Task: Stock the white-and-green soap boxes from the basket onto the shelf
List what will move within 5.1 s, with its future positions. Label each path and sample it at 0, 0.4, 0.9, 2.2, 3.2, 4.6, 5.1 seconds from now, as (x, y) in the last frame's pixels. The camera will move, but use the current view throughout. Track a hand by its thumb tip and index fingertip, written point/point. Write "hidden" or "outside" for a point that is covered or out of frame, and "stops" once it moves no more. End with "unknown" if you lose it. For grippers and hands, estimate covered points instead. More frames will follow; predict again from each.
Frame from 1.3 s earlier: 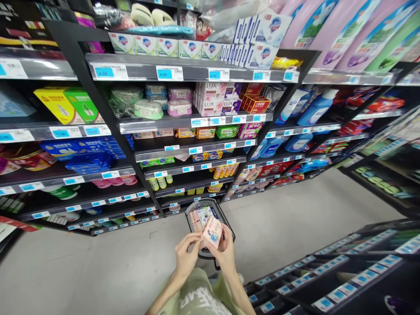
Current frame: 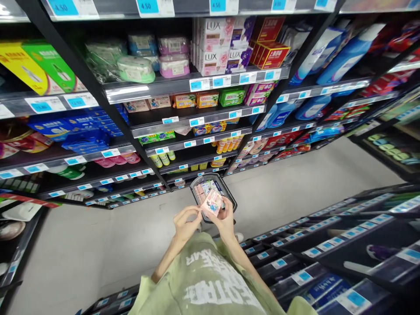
pink soap box with cartoon figure: (213, 203) (212, 202) (205, 201) (202, 210) stops
left hand: (199, 212)/(199, 216) (200, 211)/(196, 203) (188, 202)/(196, 197) (182, 204)/(191, 204) (183, 201)/(192, 201) (184, 201)/(193, 202) (188, 201)/(196, 203)
right hand: (209, 213)/(221, 198) (208, 214)/(223, 198) (212, 211)/(220, 196) (209, 216)/(217, 196) (208, 215)/(220, 194) (198, 225)/(217, 195) (197, 224)/(215, 195)

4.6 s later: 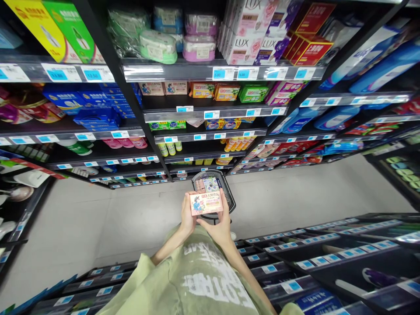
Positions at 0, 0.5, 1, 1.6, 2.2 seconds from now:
pink soap box with cartoon figure: (206, 203) (206, 203) (218, 211) (225, 208) (220, 211)
left hand: (188, 193)/(196, 196) (191, 194)/(199, 197) (205, 208)/(213, 204) (194, 210)/(197, 206) (217, 218)/(222, 203)
right hand: (198, 219)/(222, 192) (197, 217)/(219, 192) (223, 213)/(206, 198) (239, 208)/(216, 198) (223, 211)/(210, 200)

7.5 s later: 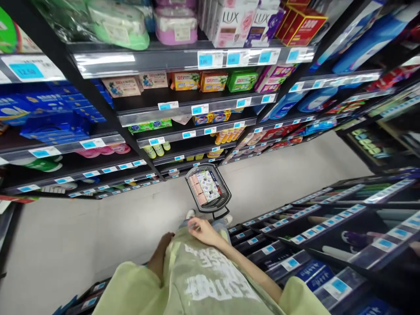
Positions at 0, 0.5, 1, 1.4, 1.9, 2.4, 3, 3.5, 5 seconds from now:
right hand: (190, 231)/(187, 226) (201, 222)/(199, 221) (225, 212)/(222, 213) (242, 219)/(238, 224) (231, 228)/(229, 236) (232, 228)/(232, 236) (233, 228)/(233, 237) (235, 227)/(234, 238) (220, 201)/(218, 193)

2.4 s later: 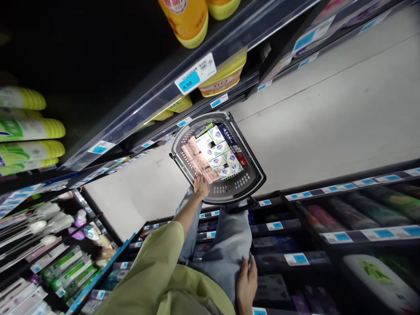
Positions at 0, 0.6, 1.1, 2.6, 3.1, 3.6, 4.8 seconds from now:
pink soap box with cartoon figure: (208, 176) (208, 176) (201, 169) hidden hidden outside outside
left hand: (207, 186)/(204, 177) (207, 184)/(205, 175) (206, 176)/(202, 174) (203, 269)/(204, 272) outside outside/(130, 301) outside
right hand: (246, 259)/(249, 254) (249, 259)/(251, 254) (252, 260)/(253, 255) (209, 253)/(206, 232) unknown

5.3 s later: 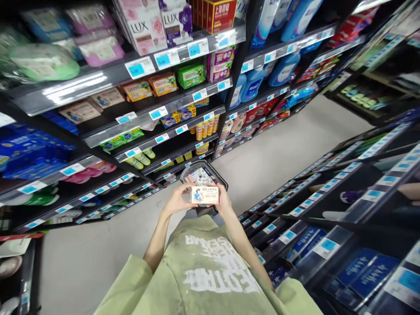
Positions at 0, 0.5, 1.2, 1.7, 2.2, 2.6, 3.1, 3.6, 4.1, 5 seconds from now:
pink soap box with cartoon figure: (205, 195) (178, 204) (170, 215) (170, 223) (171, 214) (170, 220) (180, 216) stops
left hand: (199, 205)/(197, 186) (167, 221)/(163, 196) (153, 239)/(155, 205) (146, 223)/(157, 219) (155, 233)/(151, 208) (150, 244)/(144, 217) (178, 238)/(167, 221) (169, 230)/(166, 219) (172, 229)/(167, 219) (167, 222)/(163, 219)
right hand: (216, 182)/(205, 183) (187, 218)/(187, 191) (182, 226)/(180, 200) (182, 229)/(184, 204) (185, 222)/(188, 198) (184, 229)/(187, 201) (179, 226)/(183, 199) (178, 229)/(180, 202) (178, 229)/(180, 202) (177, 225)/(179, 201)

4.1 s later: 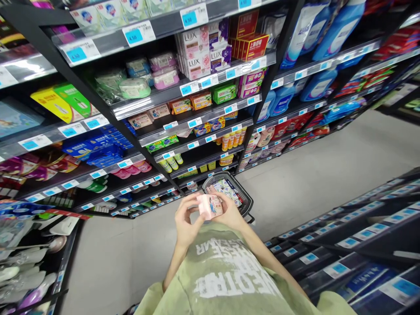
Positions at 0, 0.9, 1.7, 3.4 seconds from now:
pink soap box with cartoon figure: (210, 207) (209, 207) (215, 196) (225, 195)
left hand: (205, 213)/(201, 204) (200, 207)/(197, 204) (224, 218)/(207, 191) (225, 214)/(217, 209)
right hand: (208, 219)/(210, 196) (207, 216)/(209, 195) (222, 196)/(208, 197) unknown

